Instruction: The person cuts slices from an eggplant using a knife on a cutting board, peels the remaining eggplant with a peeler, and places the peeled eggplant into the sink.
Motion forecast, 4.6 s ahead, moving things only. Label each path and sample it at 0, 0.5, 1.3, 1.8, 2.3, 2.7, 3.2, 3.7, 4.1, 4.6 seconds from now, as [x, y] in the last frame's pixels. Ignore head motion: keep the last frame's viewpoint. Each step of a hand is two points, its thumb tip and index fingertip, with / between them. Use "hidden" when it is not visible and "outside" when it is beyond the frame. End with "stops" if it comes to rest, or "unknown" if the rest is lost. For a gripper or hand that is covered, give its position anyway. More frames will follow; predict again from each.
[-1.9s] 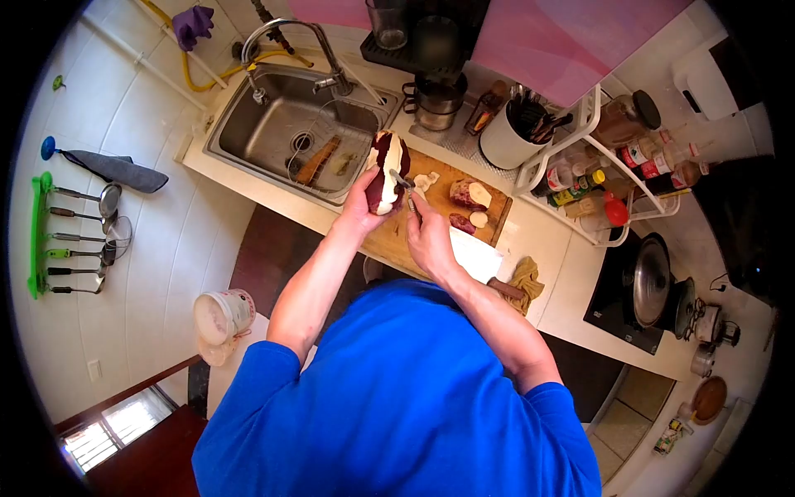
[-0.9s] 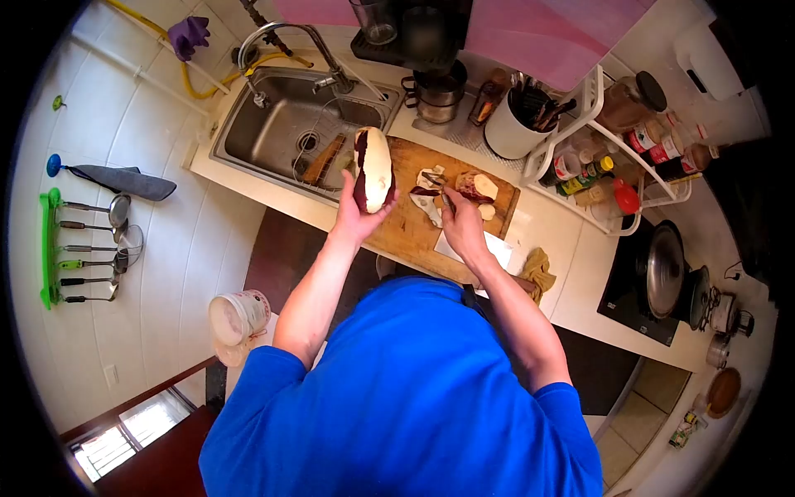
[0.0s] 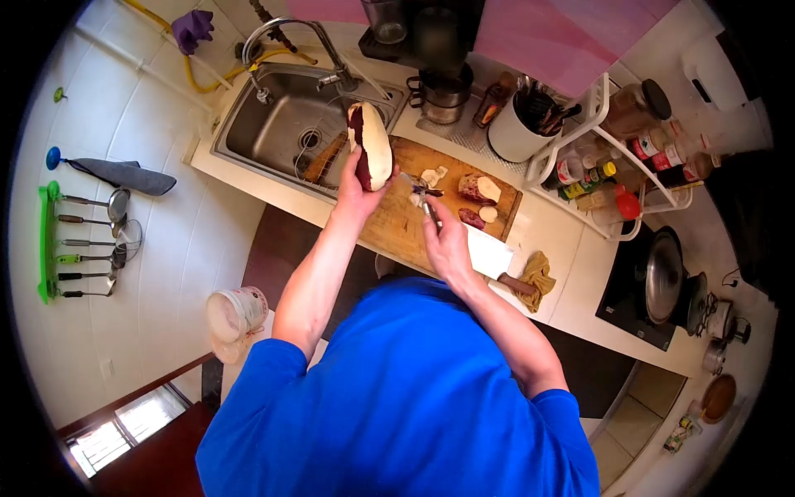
purple eggplant, partly peeled: [370, 145] [391, 177] [380, 170] [374, 179] [374, 184] [395, 192] [393, 196] [394, 192] [397, 182] [395, 167]
metal vegetable peeler: [421, 196] [431, 146] [422, 182] [443, 205] [447, 210] [433, 158] [436, 165] [443, 167] [427, 173] [411, 189]
left hand: [356, 148]/[374, 144] [360, 179]/[396, 176] [363, 172]/[385, 171] [356, 183]/[378, 179] [355, 190]/[382, 183] [369, 194]/[401, 189] [367, 195]/[397, 192] [368, 193]/[395, 190] [375, 185]/[398, 181] [380, 167]/[394, 163]
right hand: [428, 218]/[429, 199] [441, 169]/[443, 150] [433, 205]/[431, 187] [450, 216]/[451, 200] [455, 225]/[456, 209] [446, 184]/[445, 167] [449, 185]/[445, 167] [456, 187]/[451, 169] [436, 202]/[437, 182] [419, 215]/[421, 194]

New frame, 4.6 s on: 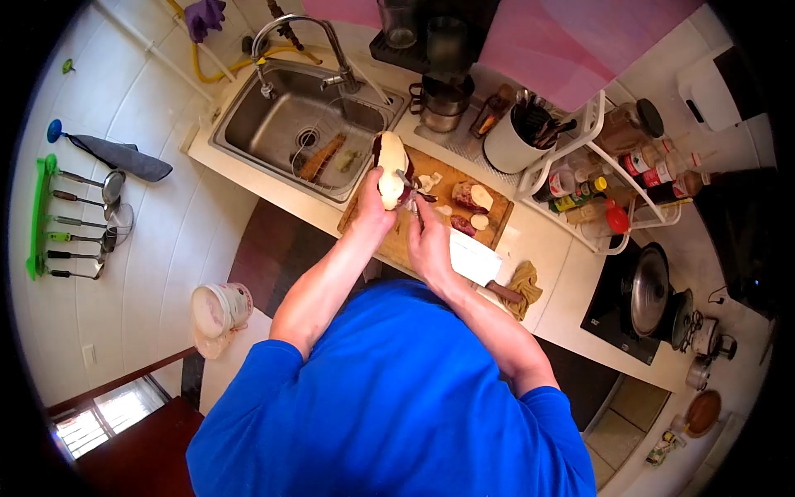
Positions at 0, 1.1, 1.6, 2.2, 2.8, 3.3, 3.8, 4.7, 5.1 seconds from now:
purple eggplant, partly peeled: [393, 169] [374, 167] [377, 187] [386, 188] [389, 184] [389, 169] [380, 167] [371, 182] [377, 194]
metal vegetable peeler: [409, 190] [405, 206] [439, 184] [418, 160] [415, 168] [406, 191] [400, 205] [441, 203] [437, 189]
left hand: [378, 168]/[392, 165] [366, 164]/[372, 165] [355, 189]/[378, 185] [366, 189]/[391, 187] [376, 184]/[395, 183] [377, 166]/[394, 166] [367, 164]/[385, 158] [359, 182]/[370, 181] [356, 192]/[387, 191]
right hand: [415, 216]/[417, 196] [413, 228]/[411, 212] [449, 208]/[446, 195] [424, 180]/[426, 162] [425, 192]/[428, 173] [413, 220]/[416, 199] [406, 228]/[410, 206] [443, 219]/[444, 208] [440, 209]/[442, 194]

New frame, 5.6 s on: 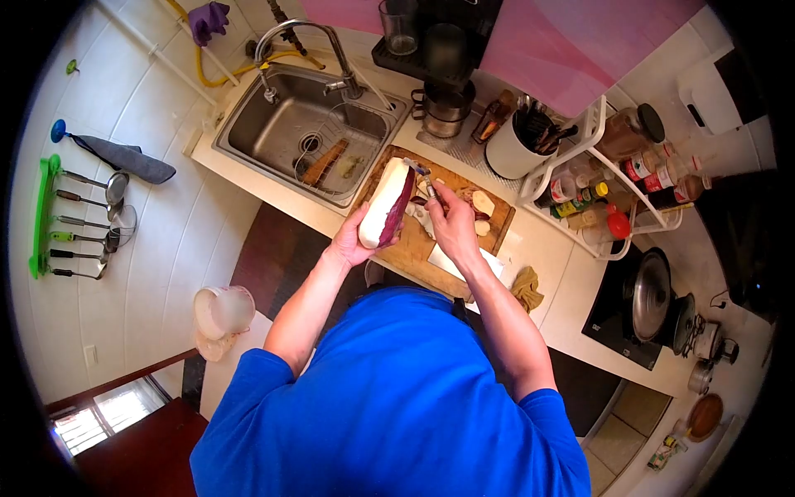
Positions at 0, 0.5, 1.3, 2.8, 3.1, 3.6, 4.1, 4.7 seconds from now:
purple eggplant, partly peeled: [388, 203] [396, 194] [375, 160] [386, 191] [388, 193] [388, 183] [371, 154] [374, 181]
metal vegetable peeler: [425, 178] [424, 176] [402, 213] [424, 163] [419, 165] [407, 189] [403, 200] [435, 204]
left hand: [364, 200]/[392, 202] [380, 194]/[399, 193] [362, 153]/[381, 153] [359, 191]/[392, 186] [364, 194]/[394, 188] [376, 181]/[394, 179] [358, 148]/[373, 151] [357, 176]/[377, 177]
right hand: [431, 201]/[433, 187] [427, 206]/[434, 186] [408, 236]/[410, 215] [433, 189]/[437, 169] [431, 190]/[433, 174] [414, 217]/[416, 197] [409, 235]/[411, 215] [439, 219]/[442, 201]

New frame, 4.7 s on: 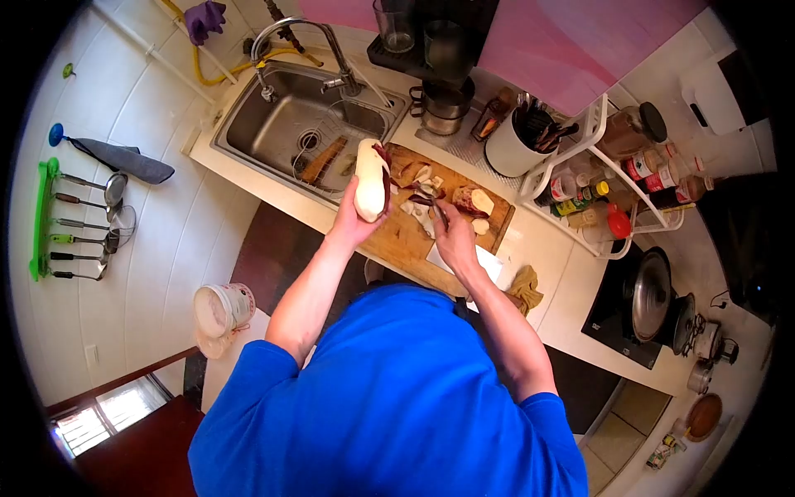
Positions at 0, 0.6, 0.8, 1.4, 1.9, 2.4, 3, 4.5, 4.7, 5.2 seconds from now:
purple eggplant, partly peeled: [371, 180] [371, 188] [378, 190] [381, 183] [383, 171] [375, 171] [371, 191] [374, 170] [373, 174] [357, 171]
metal vegetable peeler: [434, 204] [425, 181] [413, 162] [400, 179] [402, 203] [414, 195] [421, 186] [398, 202] [396, 207] [408, 217]
left hand: [354, 175]/[374, 176] [346, 185]/[379, 187] [347, 190]/[384, 191] [363, 182]/[388, 182] [369, 166]/[387, 170] [362, 169]/[375, 170] [353, 191]/[384, 187] [360, 162]/[379, 163] [355, 167]/[375, 165] [344, 164]/[361, 166]
right hand: [438, 219]/[440, 201] [432, 199]/[438, 181] [423, 186]/[425, 168] [410, 208]/[412, 188] [409, 231]/[410, 209] [418, 220]/[420, 199] [426, 204]/[428, 186] [405, 234]/[406, 213] [405, 236]/[405, 214] [415, 239]/[415, 223]

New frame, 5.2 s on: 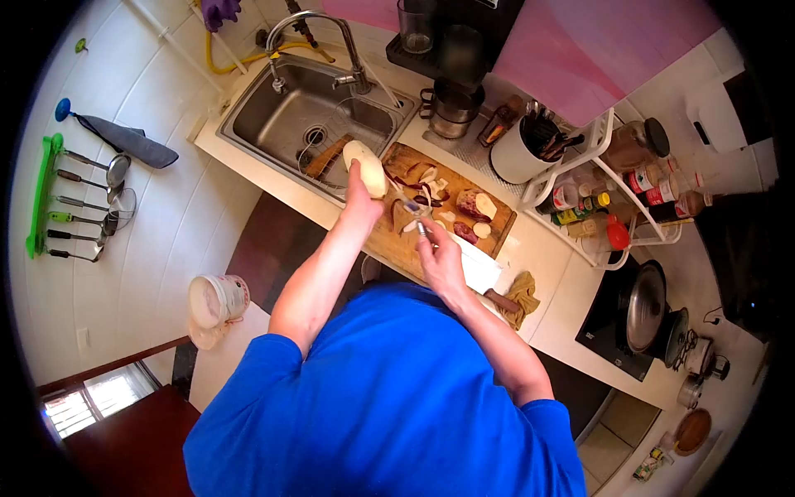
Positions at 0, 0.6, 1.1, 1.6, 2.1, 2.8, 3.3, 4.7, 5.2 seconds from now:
purple eggplant, partly peeled: [365, 168] [374, 181] [374, 194] [389, 197] [396, 191] [391, 163] [384, 149] [381, 176] [377, 178]
metal vegetable peeler: [415, 215] [443, 205] [445, 208] [429, 174] [424, 175] [414, 201] [428, 182] [422, 189] [435, 195]
left hand: [354, 160]/[369, 163] [350, 175]/[383, 174] [349, 190]/[382, 186] [368, 196]/[396, 187] [381, 188]/[404, 183] [383, 154]/[397, 156] [372, 140]/[386, 142] [362, 168]/[387, 169] [354, 171]/[389, 170]
right hand: [421, 238]/[421, 221] [453, 226]/[448, 217] [455, 222]/[448, 214] [435, 197]/[440, 177] [427, 200]/[436, 180] [417, 225]/[421, 200] [434, 208]/[439, 186] [434, 213]/[429, 199] [435, 220]/[440, 202]

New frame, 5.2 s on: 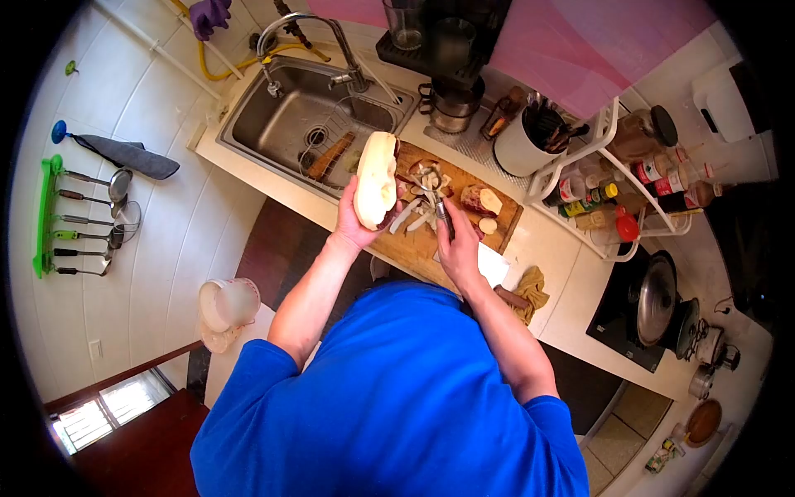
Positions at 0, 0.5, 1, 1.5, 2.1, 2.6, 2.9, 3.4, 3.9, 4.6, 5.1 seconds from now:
purple eggplant, partly peeled: [376, 180] [365, 191] [368, 198] [385, 201] [391, 187] [373, 183] [378, 194] [388, 201] [384, 194] [367, 210] [358, 212]
metal vegetable peeler: [436, 195] [432, 255] [434, 223] [429, 186] [416, 205] [422, 218] [425, 208] [429, 193] [450, 197] [443, 192] [451, 191]
left hand: [352, 174]/[388, 171] [338, 188]/[376, 184] [343, 192]/[378, 191] [369, 196]/[392, 190] [380, 179]/[397, 180] [358, 174]/[377, 174] [361, 179]/[388, 187] [379, 181]/[399, 191] [376, 177]/[397, 191] [355, 191]/[382, 204] [344, 192]/[376, 205]
right hand: [437, 221]/[442, 202] [434, 249]/[431, 256] [448, 241]/[448, 243] [432, 206]/[436, 180] [420, 224]/[424, 205] [426, 237]/[426, 225] [444, 219]/[443, 201] [455, 209]/[450, 188] [462, 207]/[466, 194] [456, 198]/[461, 190] [471, 195]/[473, 192]

